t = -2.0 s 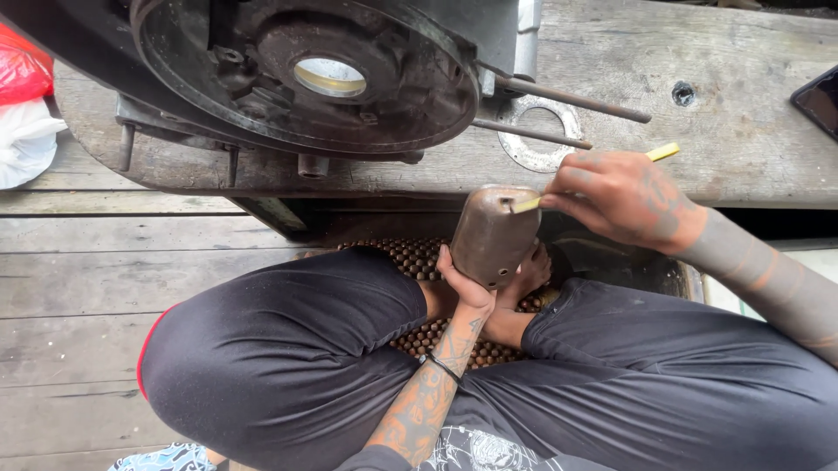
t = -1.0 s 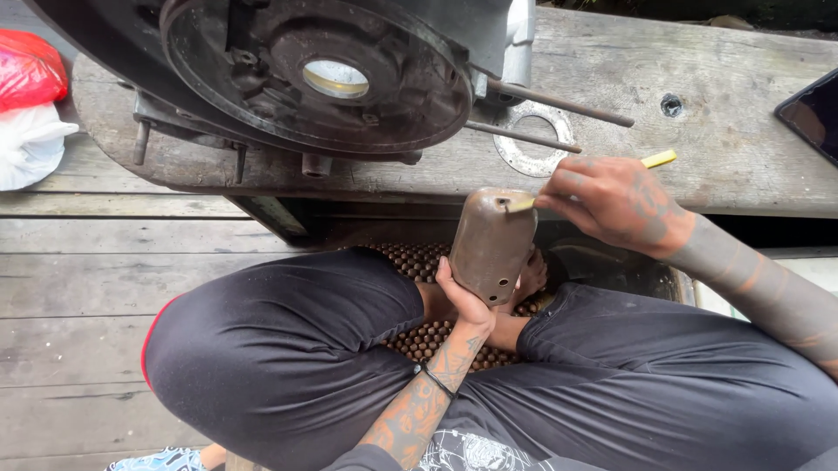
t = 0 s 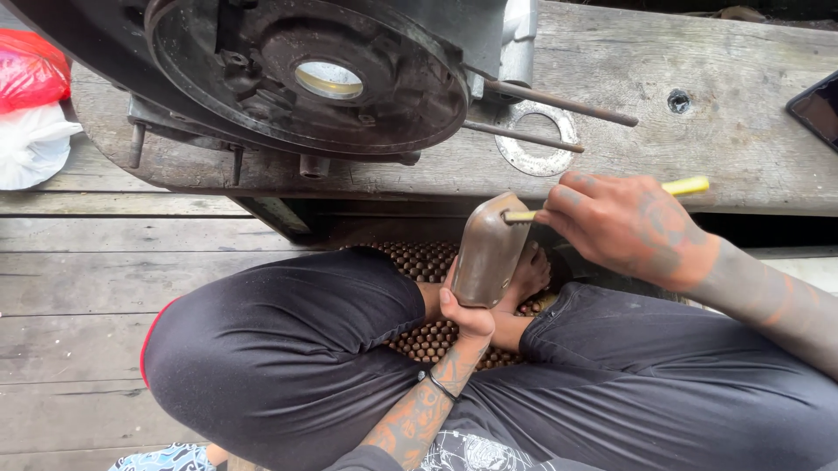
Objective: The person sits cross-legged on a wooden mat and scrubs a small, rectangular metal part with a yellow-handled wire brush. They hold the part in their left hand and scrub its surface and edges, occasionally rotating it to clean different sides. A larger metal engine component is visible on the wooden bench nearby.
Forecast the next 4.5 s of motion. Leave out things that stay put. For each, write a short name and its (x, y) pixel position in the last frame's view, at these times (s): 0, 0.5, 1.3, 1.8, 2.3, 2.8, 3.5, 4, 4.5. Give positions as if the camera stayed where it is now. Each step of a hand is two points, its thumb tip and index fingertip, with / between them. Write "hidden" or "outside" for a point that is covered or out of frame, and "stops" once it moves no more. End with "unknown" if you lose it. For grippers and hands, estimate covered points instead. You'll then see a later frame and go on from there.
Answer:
yellow-handled wire brush: (606, 201) (572, 243) (607, 211) (568, 242) (563, 241) (598, 198) (578, 245) (567, 239) (614, 191)
left hand: (451, 284)/(489, 233) (478, 318)/(496, 261) (484, 301)/(494, 258) (471, 317)/(497, 255) (471, 318)/(494, 253) (461, 307)/(485, 266) (454, 305)/(482, 271) (461, 294)/(487, 266) (468, 299)/(486, 272)
right hand: (545, 212)/(565, 204) (549, 227)/(562, 247) (548, 219)/(560, 212) (547, 236)/(544, 254) (540, 232)/(540, 255) (537, 210)/(541, 202) (539, 242)/(540, 234) (538, 233)/(540, 239) (551, 175)/(555, 180)

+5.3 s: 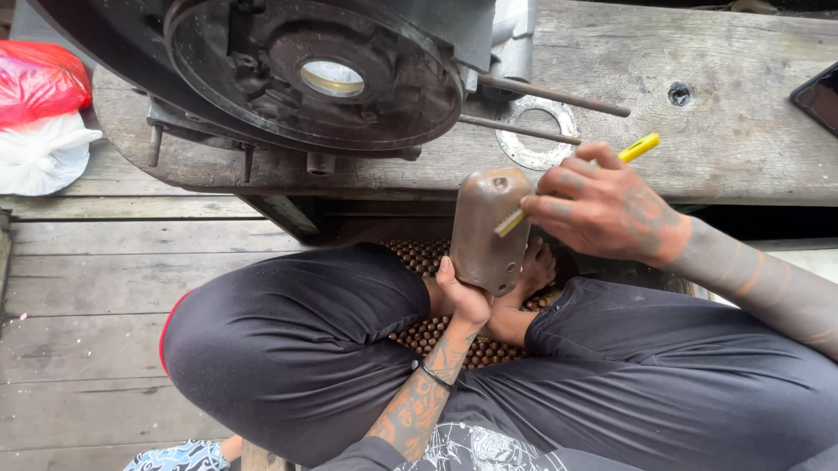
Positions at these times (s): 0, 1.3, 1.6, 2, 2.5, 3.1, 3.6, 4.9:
yellow-handled wire brush: (577, 186) (598, 187) (613, 185) (603, 206) (612, 194) (608, 204) (599, 193) (610, 191)
left hand: (439, 254)/(489, 239) (432, 236)/(502, 228) (439, 237)/(508, 217) (438, 236)/(508, 214) (437, 238)/(507, 218) (436, 237)/(503, 216) (435, 238)/(513, 222) (442, 238)/(511, 227)
right hand: (527, 210)/(528, 205) (548, 207)/(560, 201) (560, 203)/(570, 194) (555, 234)/(562, 222) (557, 212)/(567, 207) (554, 225)/(565, 219) (554, 214)/(563, 204) (558, 212)/(557, 211)

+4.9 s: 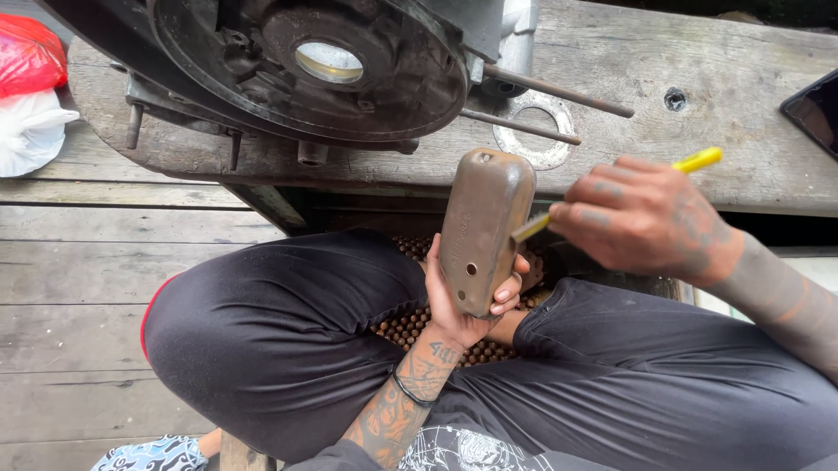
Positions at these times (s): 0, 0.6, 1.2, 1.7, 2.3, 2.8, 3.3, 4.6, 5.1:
yellow-handled wire brush: (615, 195) (612, 174) (630, 164) (621, 173) (631, 167) (620, 175) (619, 181) (583, 199) (577, 211)
left hand: (440, 236)/(511, 227) (438, 236)/(513, 225) (437, 236)/(511, 223) (435, 236)/(512, 224) (434, 236)/(509, 222) (434, 235)/(509, 222) (434, 235)/(511, 226) (437, 232)/(464, 217) (440, 239)/(471, 221)
right hand: (561, 214)/(560, 212) (561, 205)/(558, 202) (574, 191)/(564, 187) (566, 202)/(556, 200) (575, 196)/(565, 193) (568, 205)/(559, 201) (568, 208)/(563, 199) (554, 200)/(555, 191) (544, 211)/(543, 203)

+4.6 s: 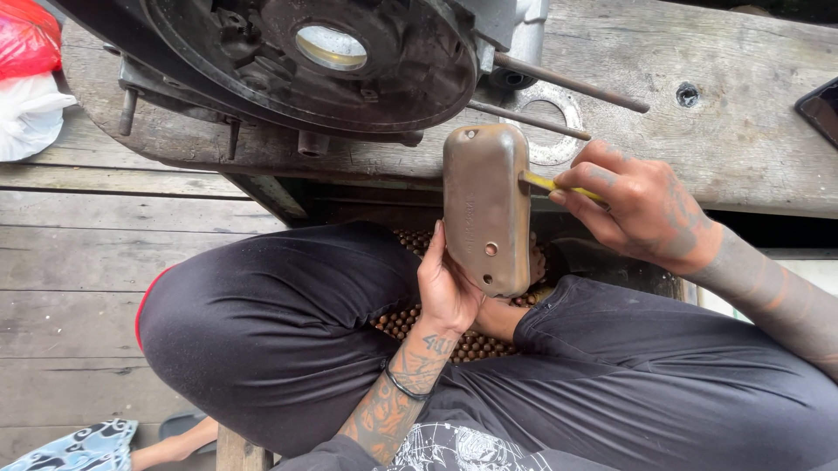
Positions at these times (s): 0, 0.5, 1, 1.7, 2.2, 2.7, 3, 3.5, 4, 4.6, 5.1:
brownish rectangular metal cover: (487, 211) (482, 220) (482, 228) (474, 215) (485, 223) (528, 249) (496, 229) (506, 238) (514, 242) (488, 225) (469, 212)
yellow-handled wire brush: (592, 196) (584, 209) (583, 219) (598, 264) (612, 268) (603, 246) (617, 278) (610, 258) (607, 255) (616, 266) (631, 276)
left hand: (441, 227)/(468, 213) (443, 234)/(475, 217) (446, 236)/(477, 221) (461, 256)/(468, 226) (468, 266)/(473, 231) (516, 295)/(521, 264) (479, 272)/(485, 237) (492, 284)/(493, 245) (500, 287)/(504, 257) (478, 275)/(480, 233) (445, 251)/(459, 219)
right hand: (561, 197)/(563, 188) (551, 208)/(550, 200) (547, 221)/(547, 210) (553, 251)/(563, 250) (572, 258)/(585, 260) (576, 234)/(584, 228) (575, 270)/(597, 270) (570, 252)/(586, 252) (572, 245)/(580, 244) (569, 257)/(589, 255) (576, 268)/(597, 275)

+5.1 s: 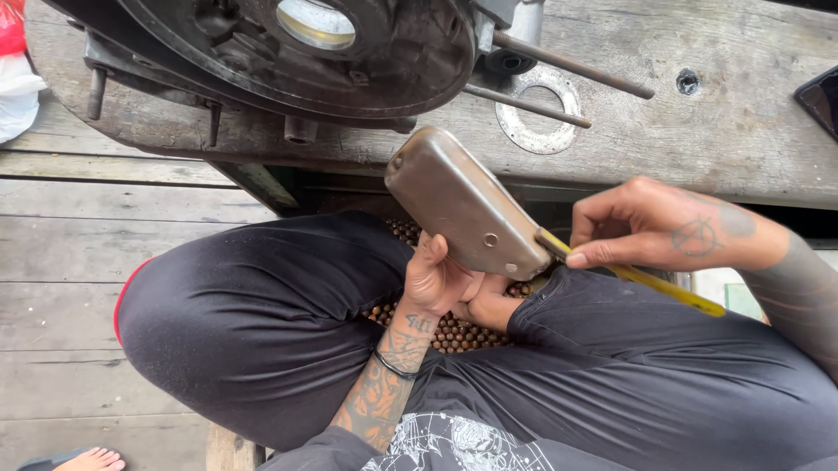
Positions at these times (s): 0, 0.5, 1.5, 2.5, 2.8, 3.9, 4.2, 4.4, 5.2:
brownish rectangular metal cover: (466, 205) (472, 205) (493, 228) (492, 241) (492, 239) (491, 230) (500, 228) (501, 224) (502, 219)
yellow-handled wire brush: (630, 273) (629, 271) (607, 228) (620, 235) (620, 234) (630, 183) (604, 167) (596, 172) (600, 179)
left hand: (441, 244)/(456, 212) (441, 238)/(462, 215) (448, 235)/(483, 219) (447, 227)/(491, 214) (451, 226)/(491, 213) (469, 244)/(488, 209) (484, 244)/(494, 215) (489, 246)/(491, 219) (495, 253)/(488, 244)
right hand: (574, 264)/(595, 272) (573, 268)/(593, 271) (564, 264)/(563, 254) (562, 261)/(573, 250) (559, 265)/(570, 250) (570, 189)/(584, 187) (558, 173)/(563, 168) (552, 189)/(552, 181) (554, 199)/(555, 193)

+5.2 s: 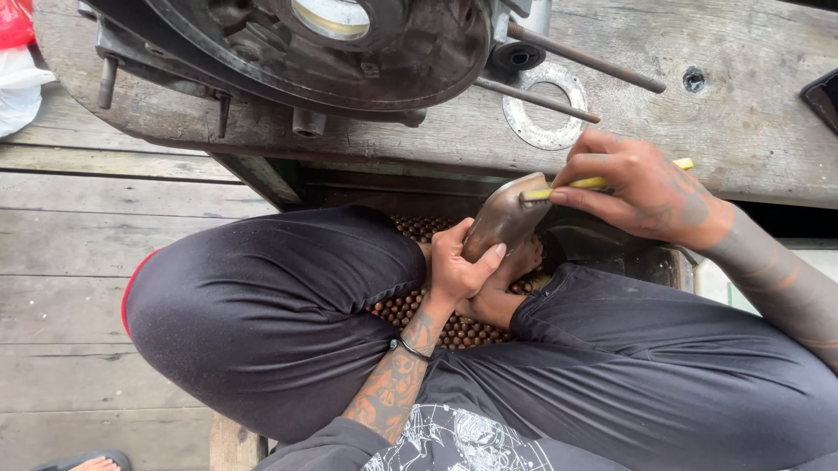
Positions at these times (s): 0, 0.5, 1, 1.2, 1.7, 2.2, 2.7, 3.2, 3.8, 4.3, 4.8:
brownish rectangular metal cover: (505, 217) (506, 214) (505, 214) (504, 214) (505, 217) (506, 217) (506, 218) (509, 216) (503, 218) (500, 234) (496, 242)
yellow-handled wire brush: (606, 179) (611, 178) (611, 175) (608, 173) (599, 189) (607, 184) (619, 196) (618, 185) (599, 194) stops
left hand: (498, 251)/(491, 243) (506, 252)/(497, 249) (508, 251)/(497, 252) (507, 251)/(498, 253) (506, 252)/(494, 256) (507, 253)/(494, 259) (506, 255)/(492, 262) (505, 252)/(494, 243) (500, 257)/(502, 227) (487, 267)/(491, 236) (471, 266)/(480, 213)
right hand: (560, 198)/(561, 192) (563, 195)/(566, 188) (559, 187)/(567, 184) (557, 187)/(560, 180) (549, 212)/(551, 201) (551, 208)/(552, 194) (541, 218)/(540, 203) (550, 196)/(556, 187) (559, 212)/(558, 202) (565, 206)/(566, 204) (565, 206)/(567, 203)

